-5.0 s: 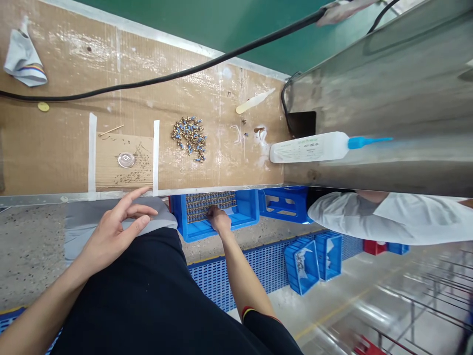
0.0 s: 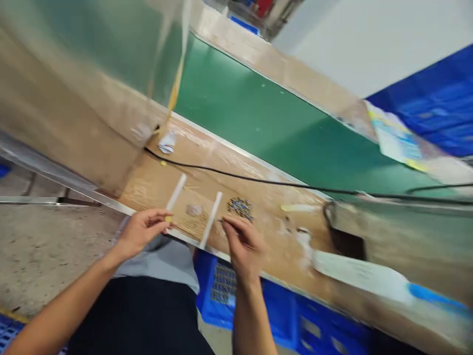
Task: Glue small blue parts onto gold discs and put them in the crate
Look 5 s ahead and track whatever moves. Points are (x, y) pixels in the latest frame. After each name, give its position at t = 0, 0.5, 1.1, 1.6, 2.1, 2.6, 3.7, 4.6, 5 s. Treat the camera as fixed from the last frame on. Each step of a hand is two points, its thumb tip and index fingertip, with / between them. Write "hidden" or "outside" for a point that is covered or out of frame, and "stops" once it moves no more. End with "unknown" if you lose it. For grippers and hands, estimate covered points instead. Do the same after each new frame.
small gold disc: (169, 219) (175, 219) (176, 221) (175, 221) (175, 220) (175, 220) (175, 221) (185, 229) (188, 232)
small blue and gold part: (220, 221) (205, 214) (202, 213) (200, 215) (208, 214) (207, 215) (209, 216) (204, 226) (192, 231)
left hand: (173, 223)/(175, 214) (177, 222)/(180, 214) (177, 223)/(182, 216) (177, 223)/(182, 215) (177, 224)/(182, 216) (177, 224)/(182, 216) (177, 225)/(182, 217) (188, 233)/(191, 222) (189, 236)/(197, 223)
right hand: (225, 222)/(224, 219) (212, 216)/(206, 212) (211, 215)/(202, 212) (210, 218)/(200, 214) (214, 214)/(209, 210) (214, 215)/(209, 211) (217, 218)/(209, 215) (211, 229)/(207, 222) (200, 235)/(193, 231)

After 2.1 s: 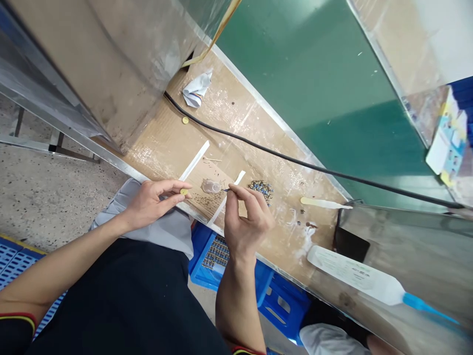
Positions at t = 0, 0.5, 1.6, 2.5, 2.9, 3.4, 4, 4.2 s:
small gold disc: (184, 191) (184, 191) (184, 193) (195, 203) (200, 208) (200, 208) (201, 212) (200, 215)
small blue and gold part: (225, 190) (224, 191) (226, 193) (221, 204) (207, 208) (205, 209) (205, 213) (204, 217)
left hand: (186, 196)/(192, 187) (186, 196)/(193, 187) (186, 198)/(192, 188) (198, 208)/(203, 197) (201, 212)/(212, 199) (200, 214)/(212, 201) (199, 216)/(213, 205) (198, 217)/(211, 213)
right hand: (233, 191)/(228, 186) (232, 192)/(227, 186) (235, 196)/(227, 191) (228, 208)/(229, 200) (214, 213)/(211, 209) (214, 214)/(209, 212) (215, 220)/(208, 217) (214, 225)/(207, 220)

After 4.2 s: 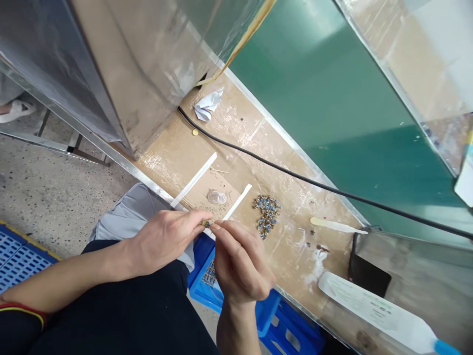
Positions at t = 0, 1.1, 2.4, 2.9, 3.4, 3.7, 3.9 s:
small gold disc: (205, 223) (209, 236) hidden hidden hidden hidden hidden
small blue and gold part: (208, 225) (211, 236) hidden hidden hidden hidden hidden
left hand: (203, 224)/(215, 222) (204, 229)/(214, 232) (210, 229)/(222, 214) (212, 236)/(214, 210) (213, 223)/(210, 200) stops
right hand: (217, 234)/(211, 227) (209, 244)/(215, 246) (206, 234)/(212, 230) (264, 281)/(263, 274) (220, 273)/(224, 276) stops

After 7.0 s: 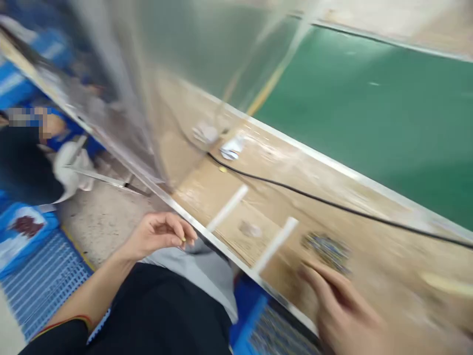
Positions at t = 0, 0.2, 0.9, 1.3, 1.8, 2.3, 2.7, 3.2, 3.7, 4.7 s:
small gold disc: (183, 240) (223, 239) (220, 214) (223, 215) (223, 215) (223, 216) (223, 216) (223, 216) (224, 217) (231, 237)
small blue and gold part: hidden (301, 263) (269, 237) (260, 231) (259, 231) (258, 232) (262, 234) (260, 233) (264, 234) (267, 244)
left hand: (183, 238)/(177, 239) (225, 239)/(226, 237) (225, 218)/(229, 212) (226, 219)/(230, 212) (226, 219)/(230, 213) (227, 219)/(231, 213) (227, 220)/(232, 213) (227, 221)/(231, 214) (227, 221)/(231, 214) (235, 243)/(242, 232)
right hand: (302, 269)/(302, 267) (308, 261)/(310, 255) (276, 242)/(275, 237) (270, 238)/(263, 231) (269, 238)/(262, 231) (268, 238)/(261, 232) (271, 239)/(264, 233) (270, 239)/(263, 232) (272, 239)/(268, 232) (274, 249)/(274, 243)

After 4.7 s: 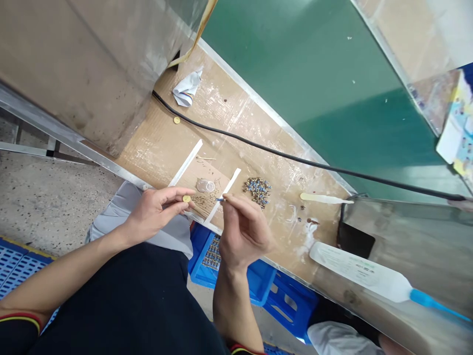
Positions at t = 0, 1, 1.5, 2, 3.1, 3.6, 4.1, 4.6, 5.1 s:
small gold disc: (186, 199) (193, 209) (193, 213) (195, 218) (200, 227) (199, 231) (197, 211) (239, 242) hidden
small blue and gold part: (220, 199) (199, 209) (197, 213) (197, 219) (203, 229) (202, 231) (194, 209) (241, 244) hidden
left hand: (191, 205)/(197, 192) (195, 214)/(208, 203) (193, 216)/(205, 206) (188, 218)/(204, 214) (192, 220)/(228, 210) (187, 225)/(232, 216) (201, 211)/(207, 198) (215, 235)/(217, 211) (217, 232)/(212, 208)
right hand: (225, 203)/(226, 197) (203, 213)/(205, 210) (201, 220)/(203, 218) (201, 226)/(202, 228) (205, 220)/(206, 217) (205, 222)/(203, 222) (203, 217)/(204, 210) (241, 246)/(246, 242) (232, 261)/(234, 264)

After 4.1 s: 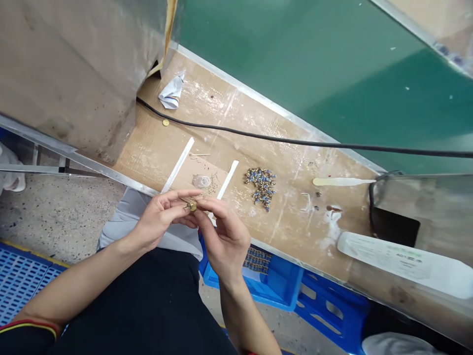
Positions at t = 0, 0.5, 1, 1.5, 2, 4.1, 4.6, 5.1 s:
small gold disc: (192, 206) (241, 235) hidden hidden hidden hidden hidden hidden
small blue and gold part: (188, 205) (243, 237) hidden hidden hidden hidden hidden hidden
small blue and gold part: hidden hidden hidden hidden hidden (252, 208) (221, 188) (208, 183)
left hand: (195, 206)/(202, 193) (213, 230)/(215, 206) (214, 226)/(211, 203) (210, 223)/(206, 204) (204, 220)/(202, 201) unknown
right hand: (199, 212)/(197, 204) (244, 239)/(248, 234) (249, 262)/(252, 266) (237, 260)/(242, 261) (237, 260)/(243, 261) (252, 210)/(255, 205) (224, 191)/(226, 186) (215, 184)/(211, 182)

